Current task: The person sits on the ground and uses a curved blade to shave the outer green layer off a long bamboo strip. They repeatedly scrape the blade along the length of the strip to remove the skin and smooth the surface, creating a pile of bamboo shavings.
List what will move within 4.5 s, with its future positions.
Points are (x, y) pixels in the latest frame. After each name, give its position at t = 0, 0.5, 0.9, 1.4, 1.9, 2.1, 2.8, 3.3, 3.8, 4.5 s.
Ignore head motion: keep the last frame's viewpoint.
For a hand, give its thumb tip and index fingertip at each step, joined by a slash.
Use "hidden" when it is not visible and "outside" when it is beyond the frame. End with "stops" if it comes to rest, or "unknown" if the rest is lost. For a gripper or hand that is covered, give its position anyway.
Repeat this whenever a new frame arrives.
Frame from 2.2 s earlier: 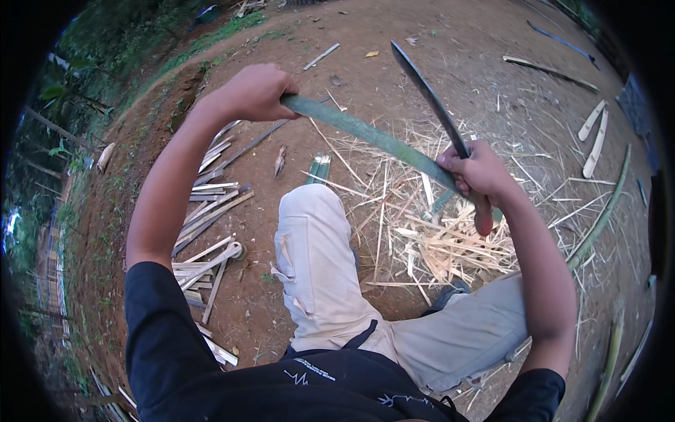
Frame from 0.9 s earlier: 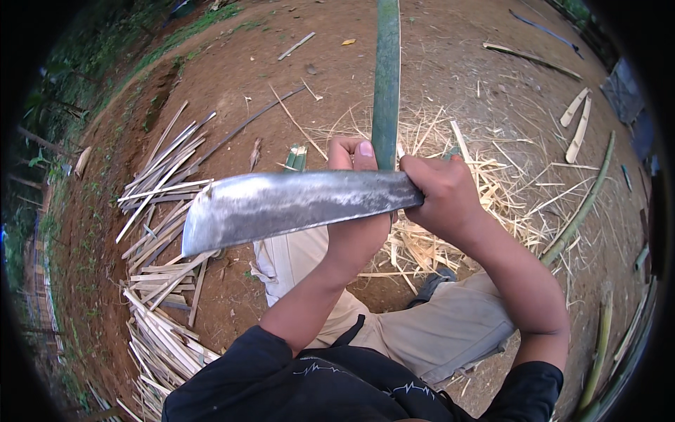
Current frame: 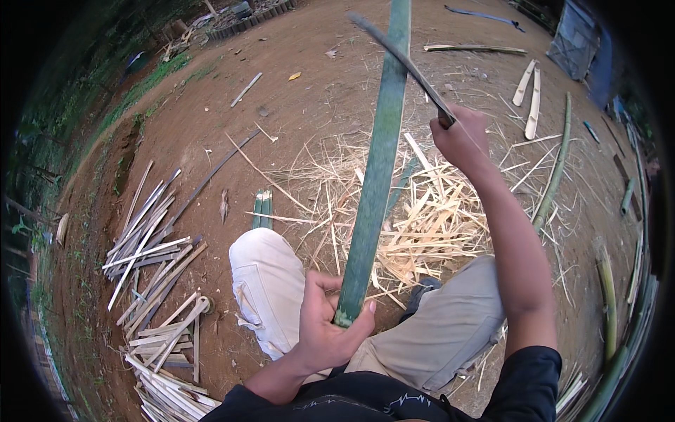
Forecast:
machete with reddish handle: (420, 79) (489, 99) (454, 106) (455, 107) (414, 120) (334, 146) (299, 235) (293, 246) (278, 297) (291, 238)
long green bamboo strip: (382, 158) (481, 208) (377, 159) (393, 162) (362, 159) (341, 143) (349, 152) (296, 191) (274, 237) (281, 225)
left hand: (373, 305)/(344, 284) (375, 341)/(361, 326) (364, 257)/(356, 253) (344, 269)/(361, 267) (310, 235)/(325, 237) (302, 226)/(313, 225) (310, 242)/(314, 241) (268, 268)/(271, 260) (268, 313)/(273, 312) (280, 321)/(275, 313)
right hand: (435, 120)/(444, 124) (471, 121)/(479, 130) (427, 105)/(423, 121) (421, 104)/(428, 113) (400, 140)/(405, 152) (368, 181)/(377, 182) (342, 244)/(357, 236) (330, 253)/(344, 246) (312, 304)/(320, 287) (317, 243)/(332, 235)

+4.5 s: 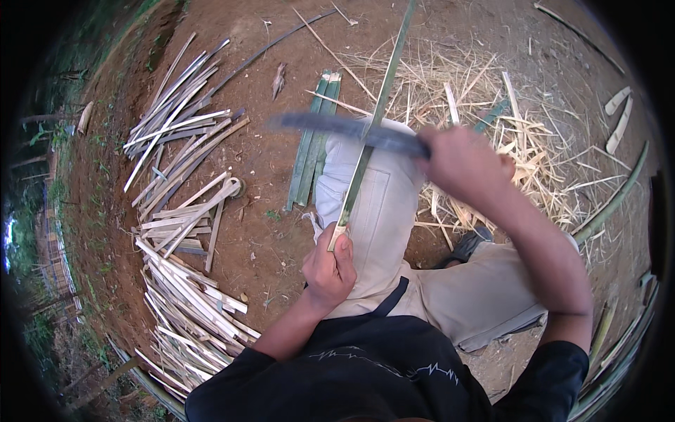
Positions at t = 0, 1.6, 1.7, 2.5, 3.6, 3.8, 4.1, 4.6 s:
machete with reddish handle: (385, 138) (469, 45) (472, 46) (466, 56) (380, 135) (377, 119) (456, 65) (490, 65)
long green bamboo strip: (377, 118) (365, 110) (367, 109) (409, 135) (382, 69) (372, 60) (418, 96) (441, 95)
left hand: (344, 238)/(339, 226) (302, 270)/(309, 261) (302, 268)/(310, 259) (344, 291)/(358, 291) (359, 139)/(389, 179) (353, 129)/(384, 169) (385, 130)/(404, 187) (372, 193)/(407, 234)
right hand: (419, 155)/(436, 152) (479, 64)/(489, 77) (479, 64)/(490, 77) (432, 48)/(448, 69) (420, 154)/(432, 138) (414, 148)/(424, 140) (426, 88)/(426, 116) (453, 70)/(457, 88)

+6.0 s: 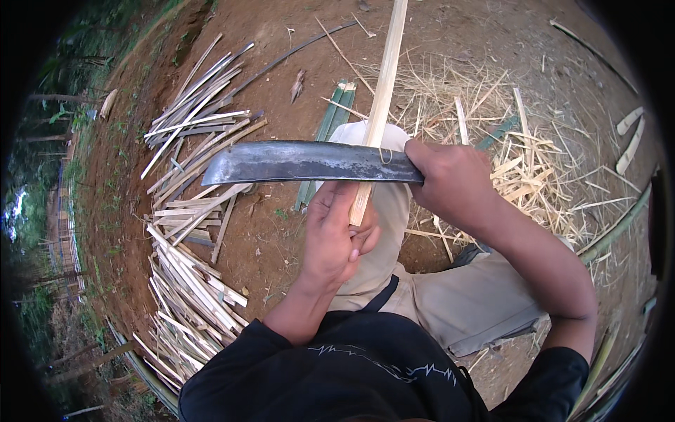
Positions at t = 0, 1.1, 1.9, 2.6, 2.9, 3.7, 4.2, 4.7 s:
machete with reddish handle: (353, 164) (358, 178) (400, 115) (397, 128) (442, 76) (465, 69) (472, 55) (501, 44)
long green bamboo strip: (382, 105) (388, 105) (374, 122) (369, 160) (363, 157) (358, 141) (386, 149) (430, 142)
left hand: (341, 172)/(366, 192) (331, 198)/(353, 221) (323, 212)/(338, 233) (306, 254)/(322, 274) (292, 260)/(305, 281) (292, 263)/(292, 279) (314, 259)/(332, 288) (373, 236)/(382, 208)
right hand: (418, 173)/(420, 171) (413, 167)/(415, 163) (438, 131)/(440, 131) (444, 144)/(442, 140) (473, 107)/(469, 106) (441, 53)/(439, 79) (437, 44)/(455, 69) (475, 37)/(485, 77)

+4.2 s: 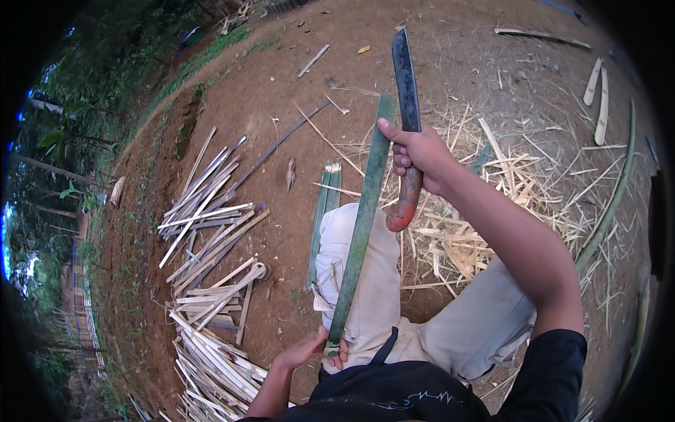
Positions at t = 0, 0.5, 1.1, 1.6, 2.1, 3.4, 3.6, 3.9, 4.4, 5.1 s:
machete with reddish handle: (411, 121) (417, 112) (352, 222) (352, 195) (355, 165) (396, 63) (421, 53) (364, 217) (381, 160) (428, 84)
long green bamboo strip: (363, 224) (380, 216) (357, 211) (357, 224) (363, 229) (364, 232) (368, 229) (381, 226) (385, 234) (381, 230)
left hand: (325, 326)/(347, 348) (357, 296)/(368, 273) (342, 238)/(369, 253) (341, 248)/(370, 261) (347, 250)/(373, 265) (365, 274)/(370, 279) (366, 263)/(375, 270) (372, 267)/(386, 282) (381, 274)/(393, 289) (371, 254)/(389, 275)
right hand: (380, 123)/(402, 139) (392, 119)/(414, 145) (364, 245)/(397, 208) (365, 220)/(405, 187) (374, 194)/(414, 168) (419, 100)/(456, 115) (438, 97)/(466, 125) (380, 243)/(422, 200) (400, 182)/(445, 152) (419, 129)/(439, 145)

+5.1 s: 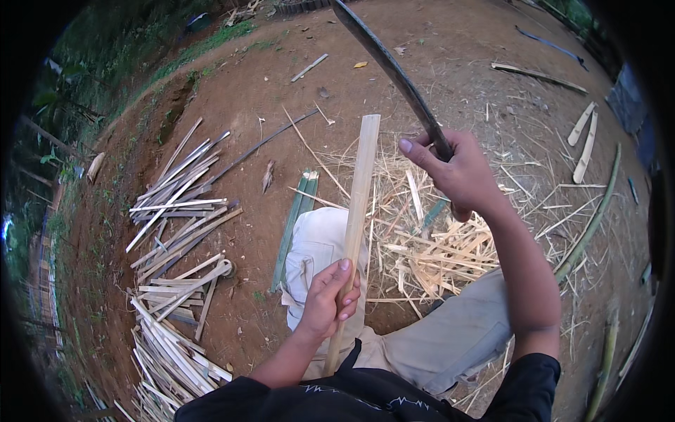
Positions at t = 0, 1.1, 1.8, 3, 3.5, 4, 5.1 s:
machete with reddish handle: (420, 105) (414, 119) (334, 187) (328, 181) (333, 245) (345, 187) (375, 131)
long green bamboo strip: (353, 237) (324, 239) (323, 236) (358, 184) (338, 177) (352, 171) (365, 174)
left hand: (341, 259)/(357, 282) (320, 247)/(326, 279) (305, 242)/(343, 279) (335, 250)/(363, 265) (329, 252)/(342, 273) (330, 257)/(355, 266) (330, 272)/(351, 285)
right hand: (404, 146)/(420, 163) (380, 170)/(380, 182) (356, 211)/(366, 212) (358, 209)/(345, 170) (346, 266)/(316, 237) (364, 215)/(344, 185) (401, 163)/(387, 140)

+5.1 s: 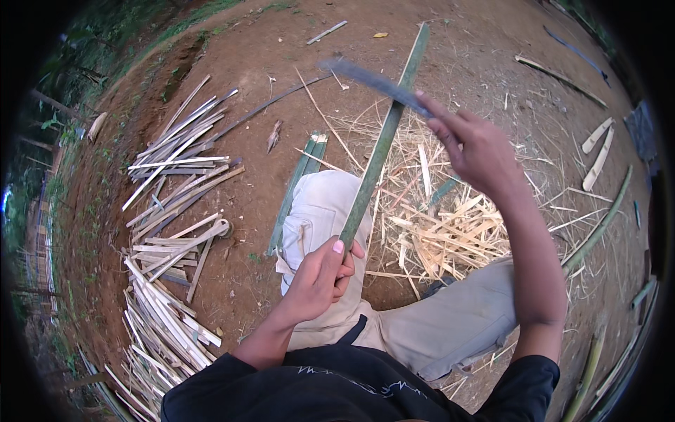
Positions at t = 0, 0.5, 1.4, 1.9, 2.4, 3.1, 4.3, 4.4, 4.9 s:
machete with reddish handle: (401, 95) (379, 138) (425, 86) (426, 101) (375, 165) (459, 81) (406, 151) (402, 155) (408, 157)
long green bamboo strip: (385, 139) (386, 151) (395, 169) (389, 170) (390, 166) (399, 179) (267, 128) (262, 128) (259, 154)
left hand: (337, 240)/(357, 256) (341, 245)/(359, 260) (327, 270)/(341, 286) (323, 270)/(336, 286) (324, 268)/(337, 282) (326, 279)/(337, 293) (305, 166)/(325, 166) (304, 163)/(324, 162) (321, 176)/(334, 183)
right hand: (426, 133)/(412, 107) (394, 165)/(379, 129) (441, 117)/(431, 93) (435, 124)/(427, 99) (391, 177)/(375, 144) (471, 101)/(467, 82) (375, 153)/(388, 168) (371, 161)/(384, 173) (378, 184)/(385, 164)

